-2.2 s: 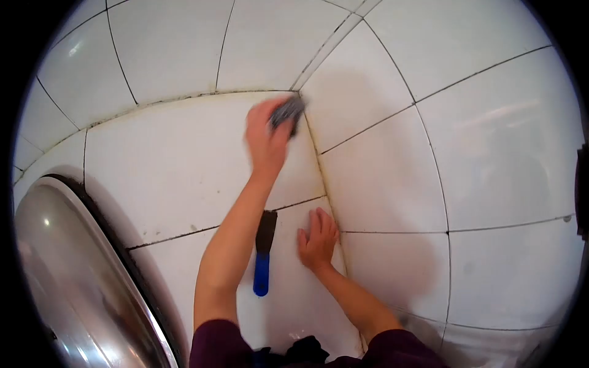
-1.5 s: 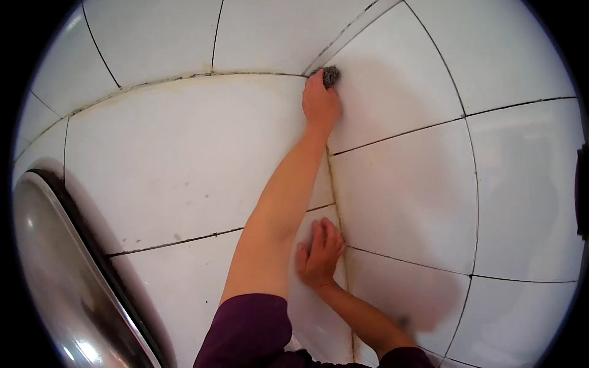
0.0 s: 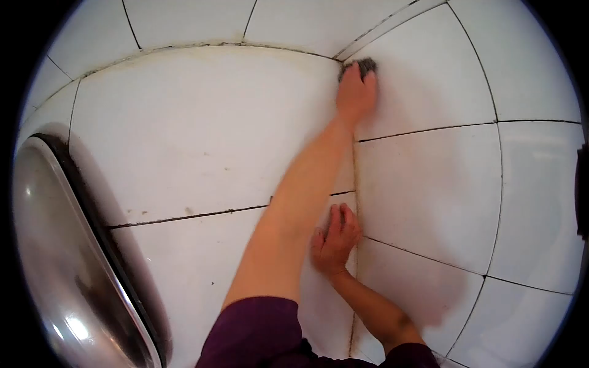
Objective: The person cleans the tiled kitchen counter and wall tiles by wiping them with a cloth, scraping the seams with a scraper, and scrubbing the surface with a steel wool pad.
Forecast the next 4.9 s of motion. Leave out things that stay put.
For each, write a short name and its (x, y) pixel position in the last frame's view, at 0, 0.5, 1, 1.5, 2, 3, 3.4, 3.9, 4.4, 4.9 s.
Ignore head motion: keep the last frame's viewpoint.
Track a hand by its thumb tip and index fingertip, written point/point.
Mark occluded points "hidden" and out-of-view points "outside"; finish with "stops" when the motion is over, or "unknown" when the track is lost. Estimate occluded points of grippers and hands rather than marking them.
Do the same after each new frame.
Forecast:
steel wool pad: (359, 71) (388, 87) (473, 74) (371, 148) (401, 183) (361, 68) (384, 182) (373, 180) (404, 249) (404, 250)
left hand: (373, 77)/(354, 68) (407, 111)/(393, 88) (472, 106)/(465, 73) (381, 160)/(366, 135) (402, 196)/(399, 165) (370, 75)/(356, 66) (389, 200)/(379, 175) (382, 214)/(373, 188) (397, 271)/(399, 243) (399, 265)/(400, 235)

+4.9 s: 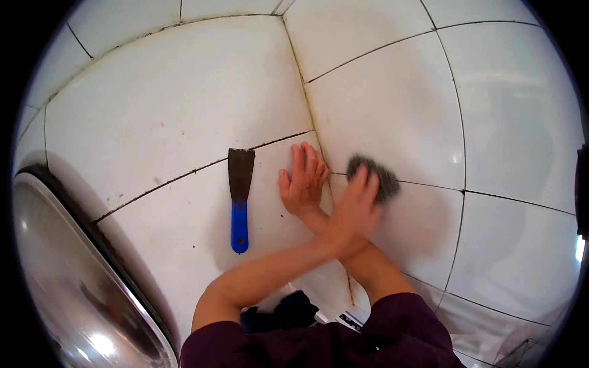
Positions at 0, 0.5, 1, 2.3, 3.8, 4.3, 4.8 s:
steel wool pad: (373, 178) (324, 108) (370, 188) (327, 120) (309, 71) (336, 138) (324, 32)
left hand: (371, 194)/(365, 163) (340, 129)/(326, 113) (373, 208)/(366, 178) (339, 124)/(320, 106) (316, 86)/(306, 78) (341, 146)/(330, 123) (343, 52)/(329, 33)

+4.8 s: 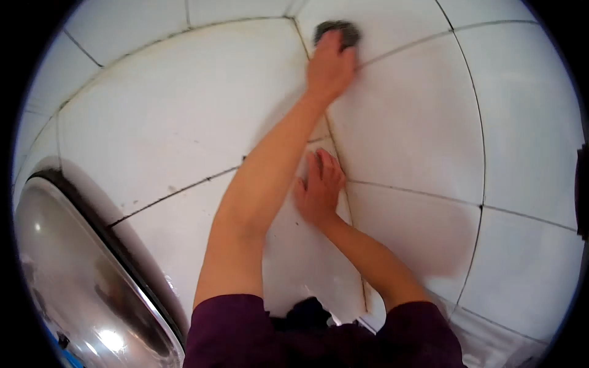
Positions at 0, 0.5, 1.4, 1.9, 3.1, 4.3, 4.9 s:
steel wool pad: (337, 35) (369, 159) (304, 71) (179, 131) (170, 210) stops
blue-handled scraper: (255, 208) (255, 208) (255, 208) (255, 208) (306, 179) (311, 63) (303, 54)
left hand: (357, 56)/(342, 36) (380, 189)/(370, 161) (307, 89)/(308, 86) (179, 152)/(183, 128) (182, 231)/(176, 210) stops
right hand: (300, 181)/(312, 154) (300, 180)/(312, 155) (299, 180)/(312, 154) (299, 180)/(312, 154) (294, 163)/(287, 144) (305, 63)/(309, 64) (303, 58)/(306, 57)

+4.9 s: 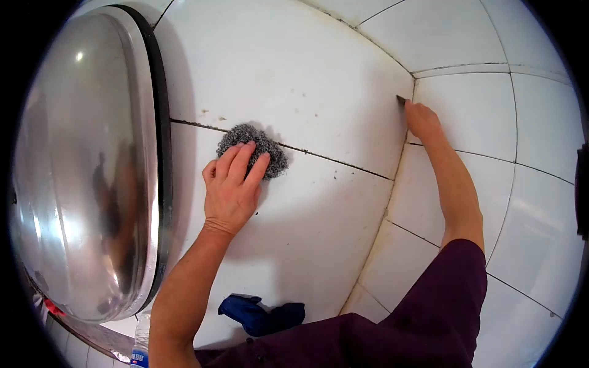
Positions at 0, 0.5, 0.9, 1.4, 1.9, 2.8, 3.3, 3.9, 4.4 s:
blue-handled scraper: (415, 112) (416, 123) (415, 113) (416, 129) (418, 102) (405, 176) (406, 161) (409, 139) (412, 120)
right hand: (412, 115)/(414, 115) (413, 120)/(413, 120) (413, 119)/(414, 118) (415, 126)/(415, 125) (417, 103)/(416, 105) (400, 172)/(403, 172) (402, 163)/(403, 164) (406, 146)/(407, 146) (410, 124)/(410, 125)

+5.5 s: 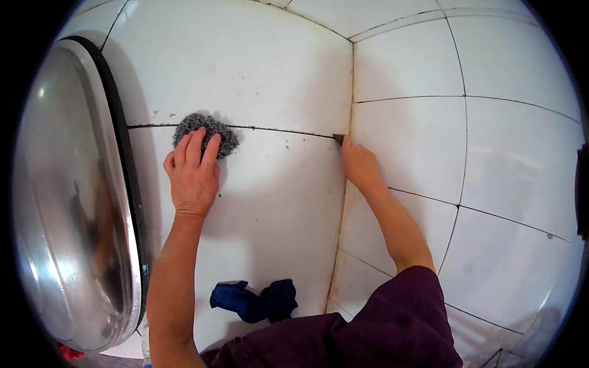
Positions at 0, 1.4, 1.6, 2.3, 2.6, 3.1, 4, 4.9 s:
steel wool pad: (205, 137) (206, 137) (205, 136) (206, 136) (206, 137) (207, 137) (207, 136) (333, 42)
blue-handled scraper: (352, 152) (356, 136) (355, 113) (355, 132) (355, 146) (353, 112) (355, 93) (326, 169)
left hand: (206, 163)/(216, 137) (205, 163)/(215, 137) (206, 162)/(215, 137) (206, 162)/(215, 137) (205, 163)/(215, 136) (207, 161)/(215, 138) (208, 164)/(217, 139) (326, 49)/(334, 40)
right hand: (351, 154)/(353, 146) (350, 134)/(352, 136) (349, 118)/(351, 118) (350, 129)/(353, 130) (351, 142)/(353, 140) (348, 113)/(351, 111) (348, 92)/(349, 87) (320, 166)/(320, 140)

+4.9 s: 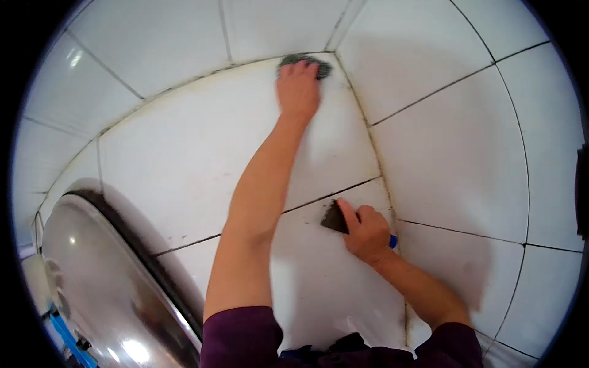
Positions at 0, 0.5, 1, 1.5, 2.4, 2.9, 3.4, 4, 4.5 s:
steel wool pad: (306, 67) (369, 149) (366, 168) (289, 63) (306, 208) (258, 234) (209, 156) (210, 237) (237, 168)
left hand: (303, 81)/(306, 65) (358, 164)/(373, 160) (355, 172)/(368, 168) (297, 78)/(302, 63) (303, 226)/(310, 209) (253, 247)/(251, 232) (229, 173)/(229, 162) (222, 250)/(209, 232) (254, 192)/(255, 173)

